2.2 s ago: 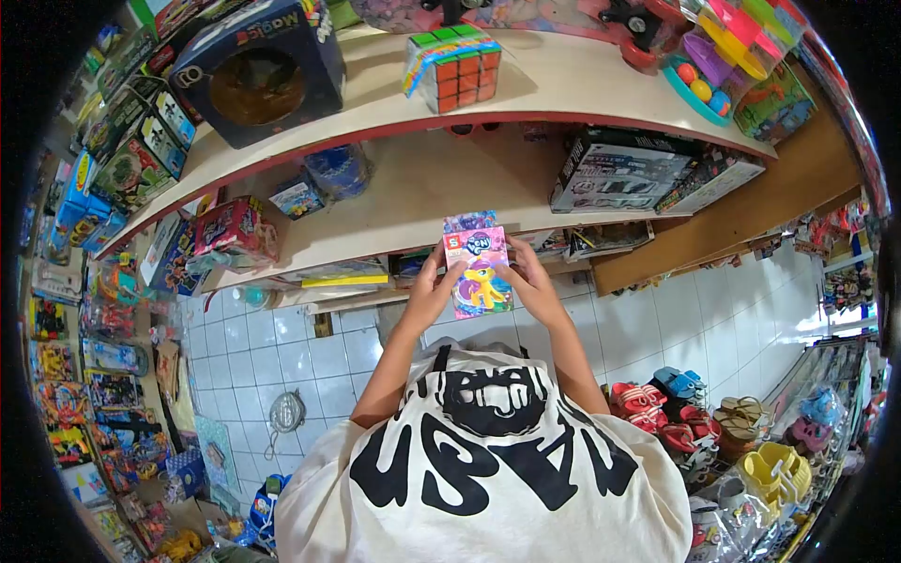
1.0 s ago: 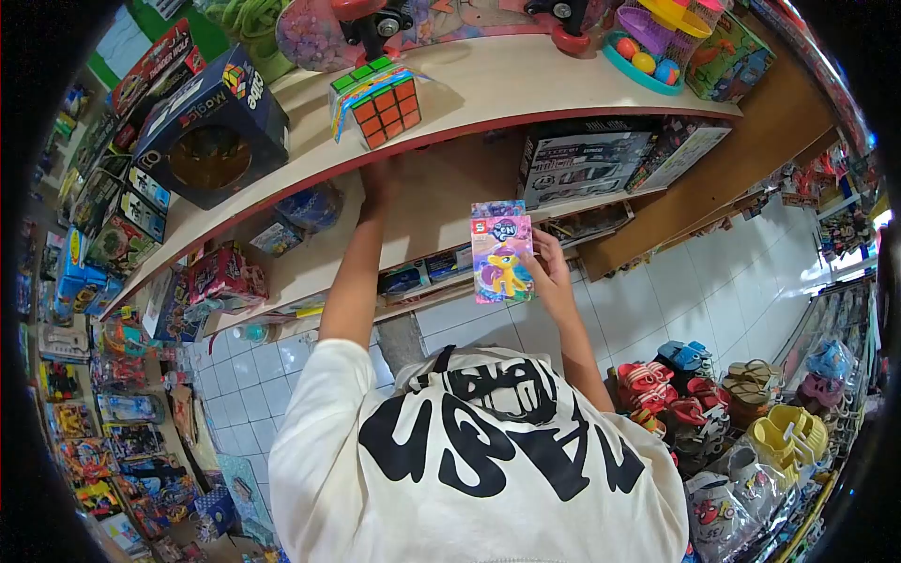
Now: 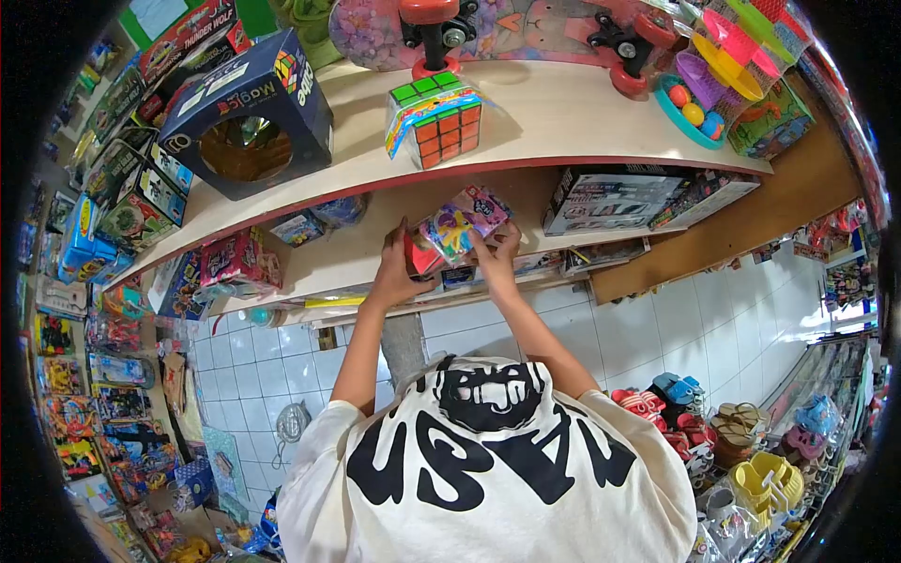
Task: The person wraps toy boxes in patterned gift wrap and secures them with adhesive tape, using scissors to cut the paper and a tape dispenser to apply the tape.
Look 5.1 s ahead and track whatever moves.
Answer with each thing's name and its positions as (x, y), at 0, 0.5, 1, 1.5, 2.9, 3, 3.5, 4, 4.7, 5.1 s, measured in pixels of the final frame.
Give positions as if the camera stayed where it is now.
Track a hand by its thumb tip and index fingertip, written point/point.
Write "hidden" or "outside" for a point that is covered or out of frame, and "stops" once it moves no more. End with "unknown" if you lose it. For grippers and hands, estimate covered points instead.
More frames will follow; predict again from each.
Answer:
pink pony toy box: (465, 224) (477, 245) (477, 245) (477, 245) (477, 245) (477, 245) (477, 245) (477, 245) (477, 245) hidden
red toy car box: (422, 255) (440, 255) (440, 255) (440, 255) (440, 255) (440, 255) (440, 255) (440, 255) hidden hidden
blue and white robot toy box: hidden hidden hidden hidden hidden hidden hidden hidden (397, 187) (344, 235)
left hand: (434, 278)/(402, 217) (446, 157)/(442, 127) (427, 122)/(423, 96) (467, 168)/(465, 131) (413, 231)/(382, 208) (414, 233)/(386, 212) (380, 154)/(386, 128) (376, 129)/(371, 115) (407, 189)/(381, 154) (345, 267)/(299, 239)
right hand: (470, 230)/(505, 217) (499, 254)/(521, 239) (532, 268)/(541, 254) (528, 256)/(538, 242) (515, 176)/(519, 159) (514, 178)/(517, 164) (515, 231)/(540, 203) (481, 214)/(496, 186) (489, 209)/(497, 182) (486, 207)/(493, 184)

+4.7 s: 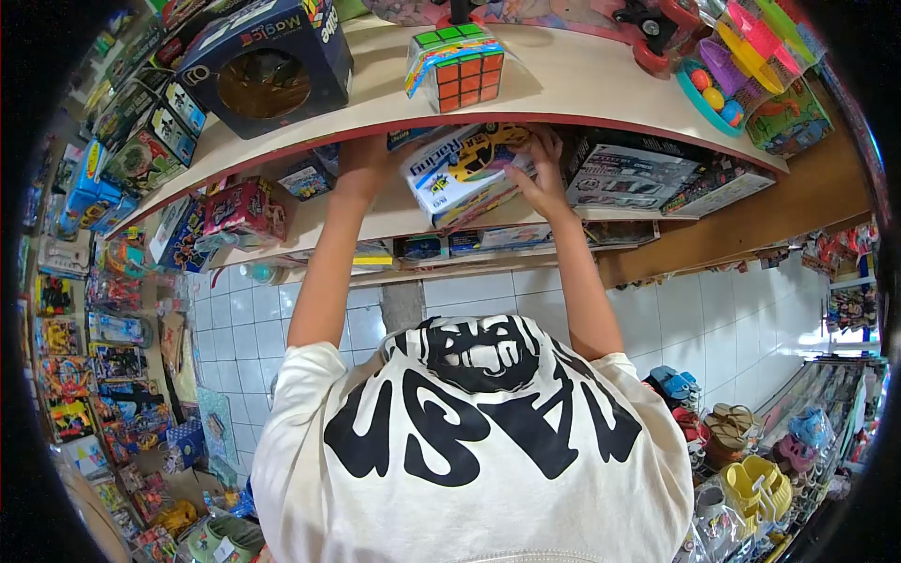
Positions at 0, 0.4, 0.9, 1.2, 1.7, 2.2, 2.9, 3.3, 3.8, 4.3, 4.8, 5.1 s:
white and blue Racing car box: (470, 169) (467, 175) (464, 152) (464, 152) (441, 188) (431, 204) (558, 311) (616, 365) (754, 369) (779, 370) (794, 371) (801, 371)
blue and white robot toy box: (411, 139) (354, 182) (334, 243) (406, 220) (466, 169) (471, 174) (527, 273) (655, 347) (767, 363) (793, 349) (792, 384) (798, 385)
left hand: (421, 143)/(397, 107) (351, 214)/(307, 183) (317, 286)/(279, 267) (387, 273)/(363, 258) (417, 215)/(406, 154) (412, 114)/(434, 124) (497, 218)/(507, 240) (657, 291)/(649, 308) (768, 328)/(752, 342) (792, 334)/(777, 343) (793, 369)/(779, 376) (799, 372)/(787, 378)
right hand: (503, 170)/(513, 144) (500, 167)/(508, 146) (410, 210)/(406, 177) (478, 201)/(471, 182) (540, 147)/(553, 132) (523, 175)/(507, 162) (581, 292)/(549, 261) (669, 380)/(654, 340) (772, 394)/(764, 368) (797, 382)/(790, 368) (792, 409)/(787, 399) (799, 406)/(793, 396)

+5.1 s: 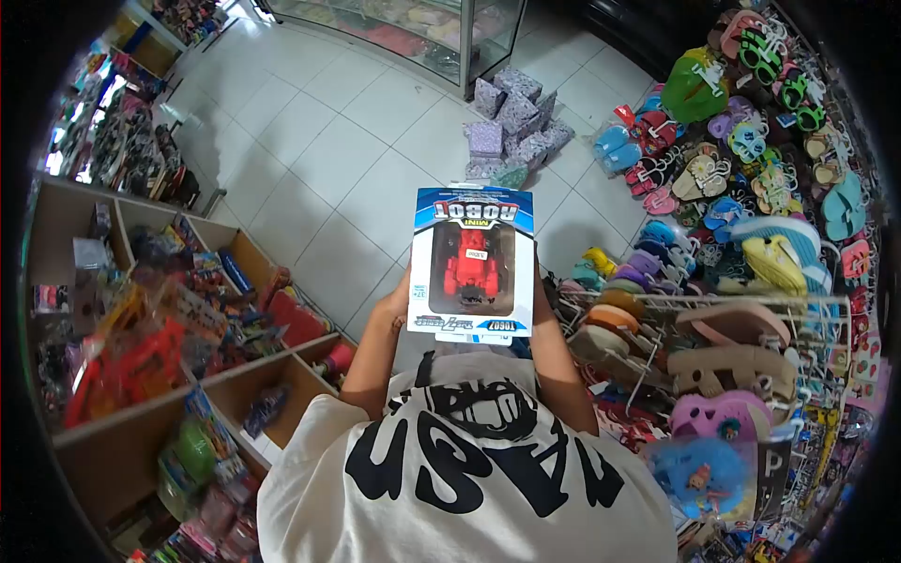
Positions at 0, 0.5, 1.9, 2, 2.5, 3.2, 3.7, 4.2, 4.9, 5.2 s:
white and blue Racing car box: (473, 338) hidden outside outside outside outside stops
blue and white robot toy box: (472, 260) (399, 69) hidden hidden outside hidden hidden hidden hidden hidden
left hand: (425, 251)/(447, 254) (377, 86)/(396, 97) unknown
right hand: (524, 236)/(486, 232) (436, 30)/(414, 50) unknown

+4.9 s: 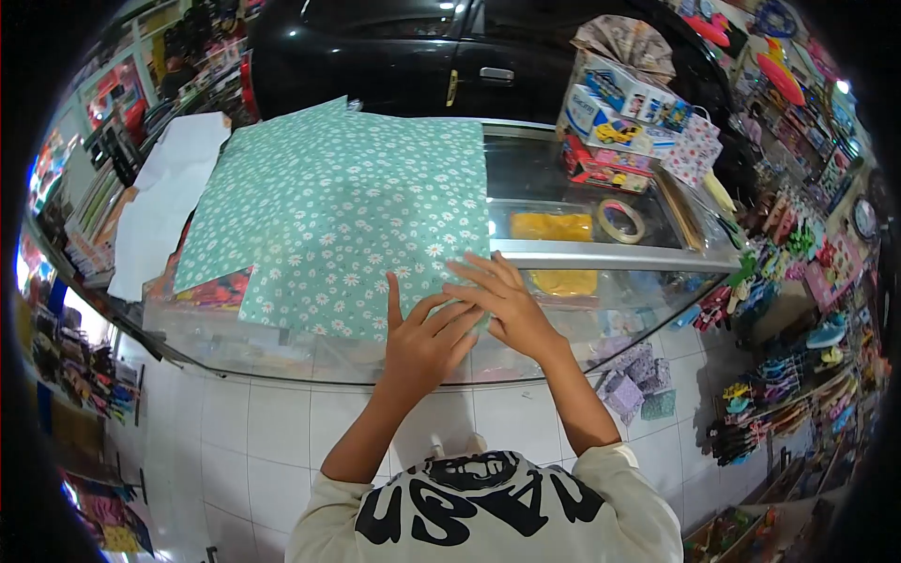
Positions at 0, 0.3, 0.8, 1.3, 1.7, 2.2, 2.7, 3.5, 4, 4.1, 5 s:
blue and white robot toy box: (631, 93) (631, 93) (631, 93) (631, 93) (631, 93) (631, 93) (631, 93) (611, 69) (449, 181) (443, 172) (431, 183)
green daisy wrapping paper sheet: (369, 225) (460, 211) (475, 224) (510, 217) (589, 165) (504, 223) (428, 243) (433, 209) (433, 209) (433, 209) (380, 212)
left hand: (474, 333)/(476, 312) (442, 327)/(441, 286) (357, 290)/(363, 278) (414, 285)/(389, 256) (346, 188)/(330, 168) (321, 198)/(301, 180) (289, 248)/(254, 228) (455, 316)/(451, 250) (373, 296)/(369, 260) (316, 258)/(307, 227) (306, 134)/(307, 145)
right hand: (484, 311)/(452, 287) (563, 290)/(541, 272) (586, 354)/(590, 268) (557, 295)/(534, 256) (747, 181)/(741, 165) (676, 203)/(675, 179) (524, 256)/(528, 222) (619, 114)/(636, 73) (498, 229)/(483, 188) (492, 222)/(476, 181) (462, 219)/(450, 196)

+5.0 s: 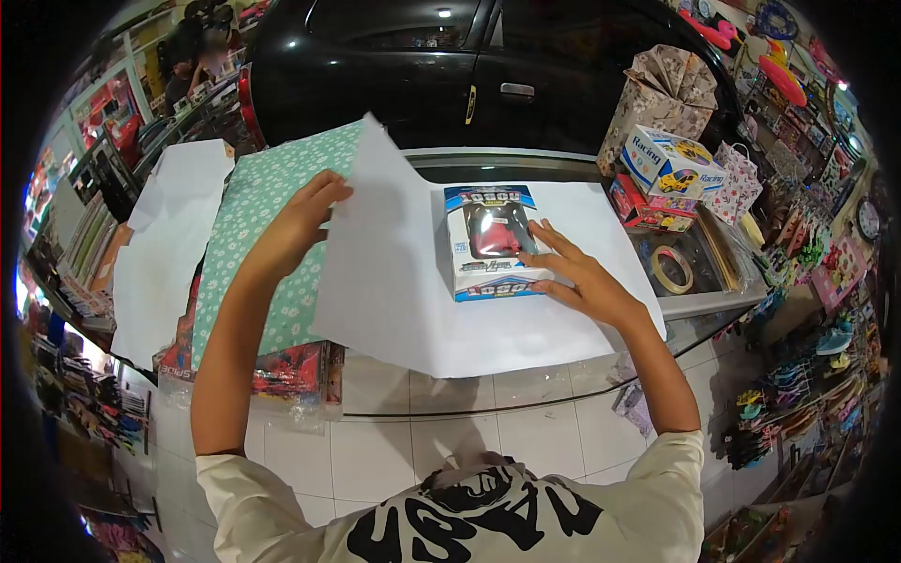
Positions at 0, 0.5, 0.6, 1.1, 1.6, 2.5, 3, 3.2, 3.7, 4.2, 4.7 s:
blue and white robot toy box: (494, 241) (535, 246) (540, 240) (545, 238) (614, 194) (694, 142) stops
green daisy wrapping paper sheet: (450, 289) (508, 272) (516, 264) (534, 259) (540, 257) (541, 277) (543, 273) (541, 272) (537, 270) (535, 271) (528, 275)
left hand: (350, 188)/(349, 200) (503, 252)/(517, 232) (497, 250)/(503, 216) (520, 245)/(506, 206) (523, 241)/(501, 198) (501, 283)/(482, 227) (509, 280)/(480, 230) (512, 274)/(485, 231) stops
right hand: (538, 291)/(524, 263) (538, 285)/(535, 245) (539, 288)/(537, 249) (540, 290)/(547, 233) (546, 283)/(549, 232) (723, 169)/(730, 148) (541, 305)/(526, 264) (521, 303)/(510, 260) (523, 303)/(512, 260) (451, 228)/(431, 214) (421, 214)/(415, 200)

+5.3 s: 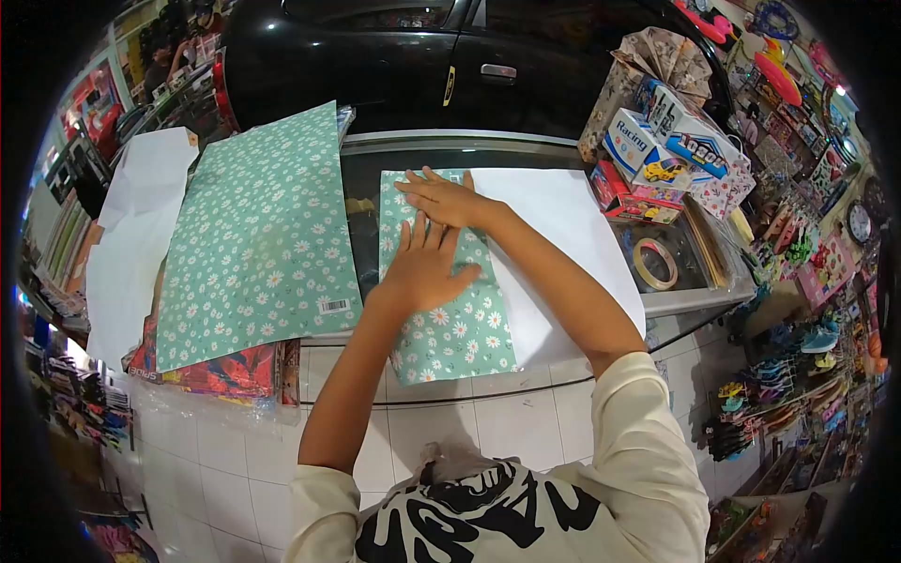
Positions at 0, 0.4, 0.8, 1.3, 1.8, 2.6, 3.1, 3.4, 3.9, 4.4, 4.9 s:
green daisy wrapping paper sheet: (504, 272) (505, 268) (499, 266) (490, 241) (491, 230) (488, 228) (492, 230) (490, 222) (489, 220) (492, 226) (496, 259)
left hand: (474, 266)/(454, 221) (441, 272)/(423, 229) (443, 273)/(425, 229) (444, 269)/(427, 226) (441, 250)/(421, 216) (447, 236)/(424, 201) (453, 208)/(426, 179) (454, 208)/(428, 182) (454, 207)/(427, 181) (454, 208)/(427, 180) (452, 215)/(419, 187)
right hand: (406, 198)/(395, 187) (433, 183)/(427, 163) (462, 191)/(477, 161) (462, 187)/(478, 155) (463, 189)/(469, 172) (455, 207)/(449, 178) (456, 208)/(450, 179) (455, 206)/(451, 179) (456, 207)/(451, 179) (457, 200)/(452, 179) (402, 174)/(392, 176)

